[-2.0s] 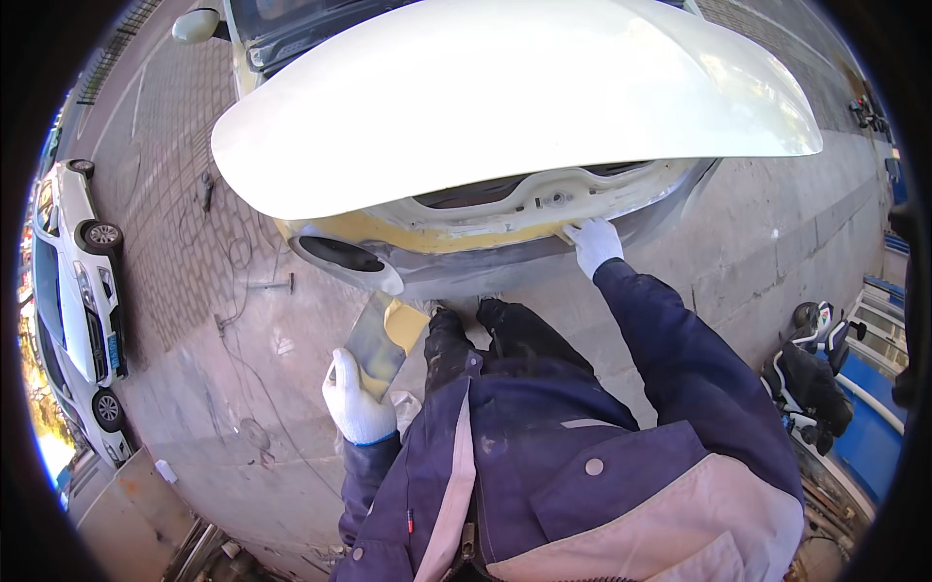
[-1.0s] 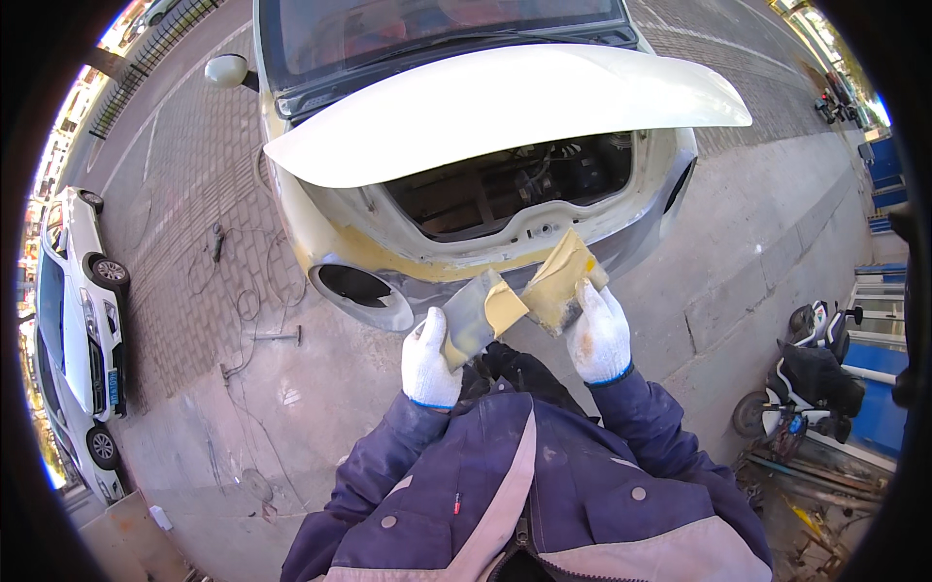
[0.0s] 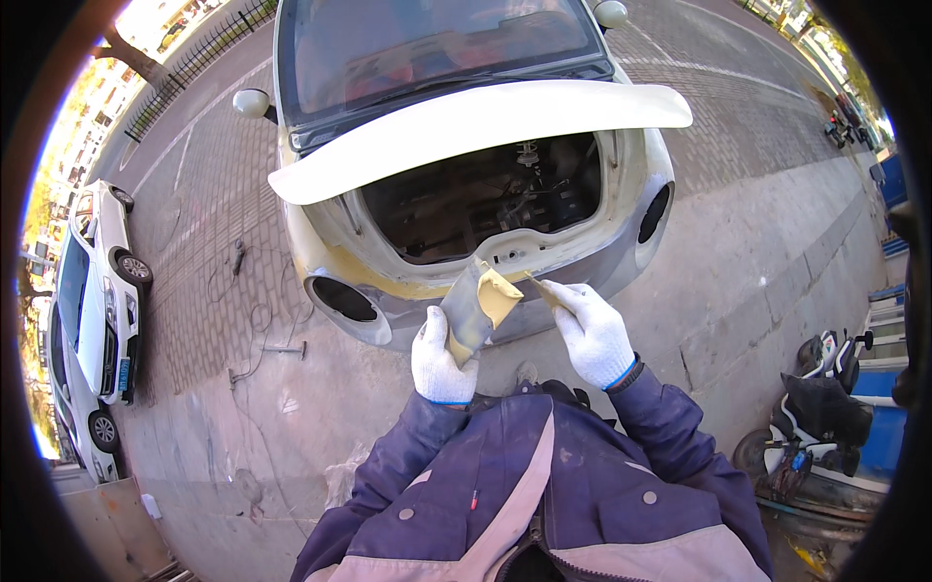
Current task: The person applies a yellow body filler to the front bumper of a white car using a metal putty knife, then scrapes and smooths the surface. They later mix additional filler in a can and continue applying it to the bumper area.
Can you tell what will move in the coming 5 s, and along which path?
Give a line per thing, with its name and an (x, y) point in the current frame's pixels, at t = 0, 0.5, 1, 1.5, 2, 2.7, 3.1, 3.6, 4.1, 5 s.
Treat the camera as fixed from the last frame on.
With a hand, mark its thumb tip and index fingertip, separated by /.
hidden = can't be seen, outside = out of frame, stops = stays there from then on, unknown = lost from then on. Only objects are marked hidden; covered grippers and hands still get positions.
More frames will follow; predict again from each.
gray metal putty blade: (475, 308) (521, 305) (532, 308) (541, 284) (466, 263) (515, 300) (535, 306) (539, 307) (542, 297) (449, 292)
yellow-coated filler spreader: (548, 292) (616, 299) (594, 301) (537, 324) (583, 308) (573, 293) (635, 261) (633, 284) (567, 362) (536, 334)
left hand: (436, 317)/(454, 304) (485, 314)/(499, 299) (494, 303)/(521, 301) (487, 276)/(517, 299) (398, 269)/(453, 248) (465, 292)/(492, 280) (484, 295)/(514, 287) (498, 300)/(523, 293) (491, 287)/(525, 282) (414, 303)/(438, 293)
right hand: (561, 308)/(551, 282) (626, 291)/(612, 272) (608, 293)/(600, 278) (548, 335)/(542, 316) (588, 307)/(580, 285) (570, 317)/(566, 281) (656, 285)/(653, 248) (657, 266)/(627, 241) (570, 322)/(560, 309) (562, 342)/(548, 328)

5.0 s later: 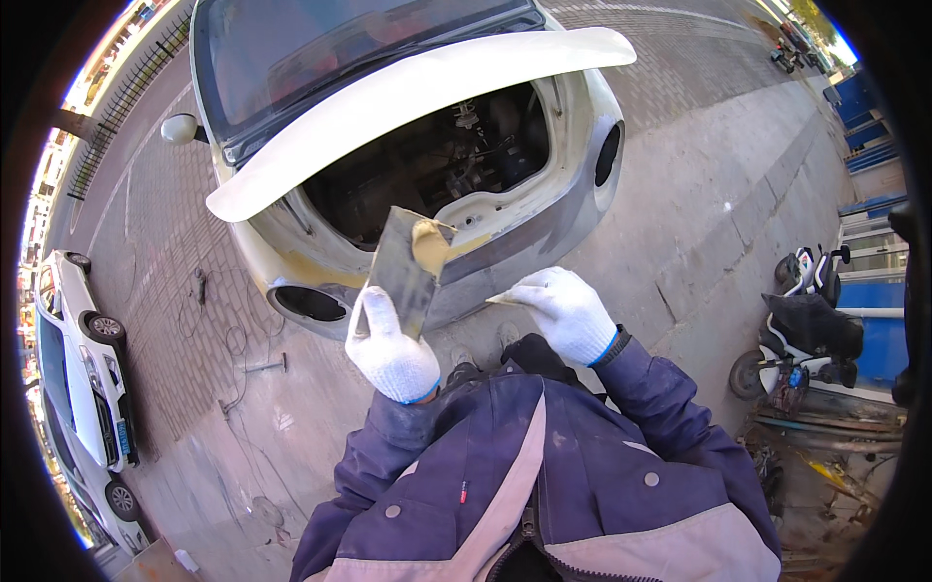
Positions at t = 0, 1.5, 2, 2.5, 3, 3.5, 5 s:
gray metal putty blade: (406, 274) (411, 364) (412, 359) (422, 349) (417, 345) (420, 344) (421, 339)
yellow-coated filler spreader: (507, 298) (505, 242) (499, 246) (507, 231) (518, 247) (506, 240) (514, 232)
left hand: (372, 293)/(395, 277) (394, 381)/(400, 374) (390, 378)/(401, 365) (395, 368)/(410, 355) (392, 364)/(407, 353) (397, 359)/(409, 352) (423, 361)/(396, 345)
right hand: (535, 301)/(518, 289) (513, 242)/(506, 242) (509, 247)/(500, 248) (516, 233)/(507, 232) (526, 244)/(516, 242) (513, 238)/(507, 239) (518, 233)/(519, 233)

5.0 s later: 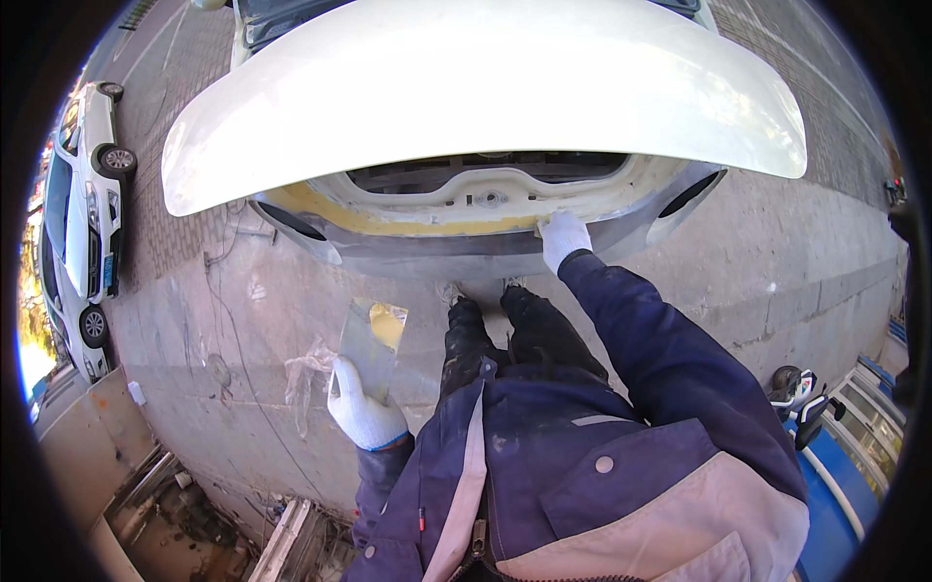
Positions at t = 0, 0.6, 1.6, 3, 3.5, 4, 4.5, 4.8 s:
yellow-coated filler spreader: (542, 226) (543, 223) (561, 212) (563, 226) (571, 218) (590, 227) (574, 212) (559, 213)
left hand: (365, 371)/(342, 346) (351, 370)/(345, 350) (364, 388)/(336, 360) (371, 384)/(347, 353) (379, 389)/(351, 353) (372, 387)/(339, 352) stops
right hand: (544, 231)/(547, 228) (544, 225)/(549, 225) (567, 220)/(567, 214) (569, 232)/(561, 226) (579, 226)/(571, 217) (593, 239)/(586, 230) (576, 221)/(579, 220) (558, 218)/(566, 217)

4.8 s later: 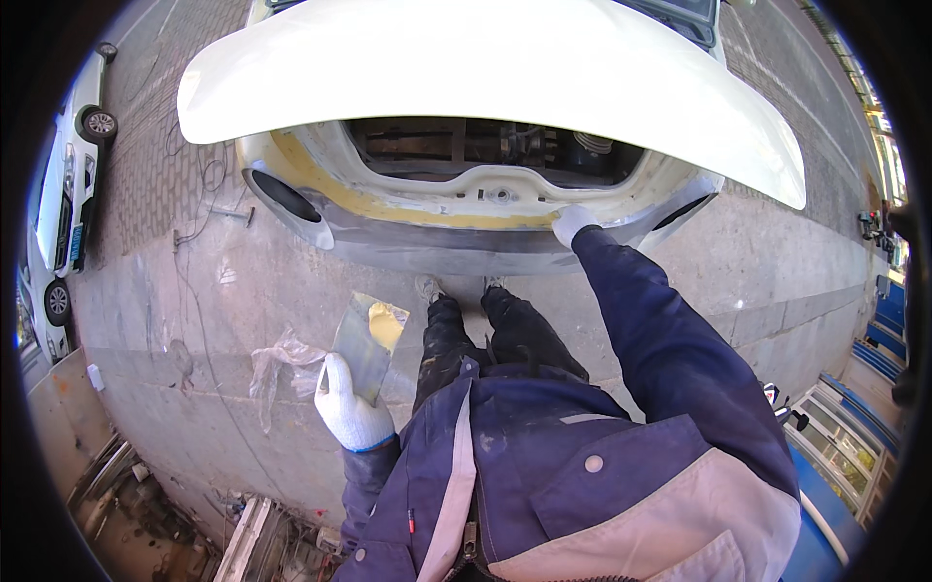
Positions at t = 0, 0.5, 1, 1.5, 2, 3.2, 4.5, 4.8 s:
gray metal putty blade: (368, 343) (352, 341) (343, 347) (394, 318) (481, 306) (512, 315) (470, 348) (460, 343)
yellow-coated filler spreader: (558, 217) (566, 220) (549, 220) (549, 276) (532, 286) (590, 251) (581, 222) (582, 243)
left hand: (368, 380)/(330, 342) (347, 377)/(316, 339) (339, 386)/(307, 348) (362, 320)/(385, 312) (455, 311)/(463, 294) (482, 328)/(494, 305) (452, 369)/(454, 352) (442, 368)/(443, 353)
right hand: (557, 222)/(563, 221) (571, 223)/(567, 217) (552, 227)/(551, 223) (551, 270)/(547, 253) (548, 303)/(527, 276) (603, 269)/(592, 248) (590, 229)/(582, 222) (594, 247)/(584, 239)

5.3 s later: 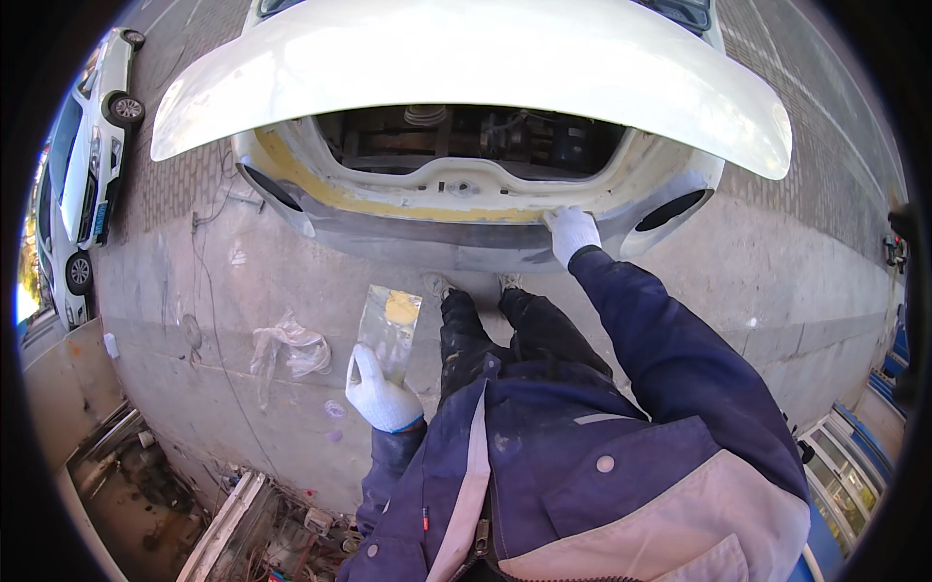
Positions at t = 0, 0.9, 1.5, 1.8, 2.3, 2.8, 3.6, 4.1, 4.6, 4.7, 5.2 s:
gray metal putty blade: (387, 332) (389, 330) (390, 321) (385, 321) (375, 330) (351, 341) (359, 335) (363, 324) (357, 328) (356, 328) (390, 308)
yellow-coated filler spreader: (549, 218) (573, 224) (572, 213) (569, 227) (582, 211) (550, 212) (588, 214) (558, 220) (579, 224) (567, 225) (485, 249)
left hand: (358, 350)/(372, 336) (356, 347)/(372, 335) (379, 344)/(355, 322) (379, 354)/(353, 325) (361, 351)/(351, 333) (325, 354)/(346, 345) (348, 352)/(340, 342) (355, 356)/(330, 320) (332, 340)/(344, 332) (327, 338)/(344, 331) (380, 330)/(368, 304)
right hand: (557, 226)/(551, 219) (580, 234)/(573, 221) (577, 221)/(574, 215) (576, 233)/(573, 228) (583, 221)/(584, 220) (547, 222)/(551, 221) (589, 220)/(591, 220) (564, 227)/(564, 222) (577, 232)/(582, 224) (565, 233)/(571, 225) (491, 244)/(489, 229)

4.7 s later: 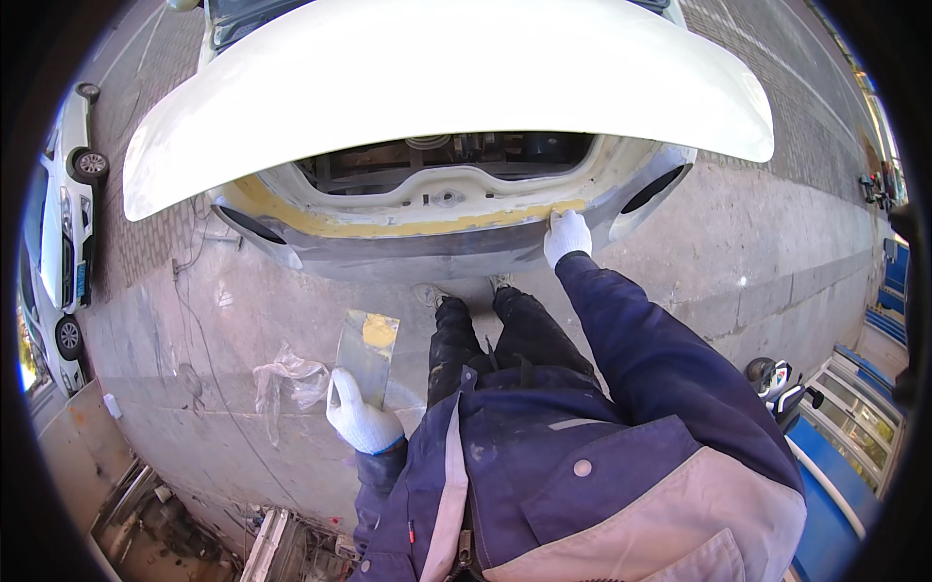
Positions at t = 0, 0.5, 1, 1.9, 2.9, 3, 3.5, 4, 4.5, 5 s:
gray metal putty blade: (367, 358) (397, 332) (419, 314) (353, 353) (402, 309) (401, 318) (360, 352) (332, 354) (326, 362) (324, 357)
yellow-coated filler spreader: (553, 218) (481, 257) (468, 327) (539, 207) (513, 257) (567, 216) (545, 206) (488, 223) (563, 211) (457, 243)
left hand: (340, 373)/(355, 363) (391, 355)/(374, 332) (433, 335)/(385, 311) (367, 373)/(319, 351) (417, 336)/(360, 312) (412, 341)/(368, 315) (377, 372)/(328, 353) (347, 370)/(305, 348) (341, 380)/(297, 356) (298, 368)/(311, 347)
right hand: (553, 227)/(557, 218) (486, 252)/(481, 236) (495, 320)/(478, 306) (536, 213)/(544, 214) (526, 270)/(514, 259) (564, 228)/(562, 222) (546, 211)/(550, 211) (491, 224)/(494, 222) (564, 214)/(566, 208) (459, 250)/(457, 233)

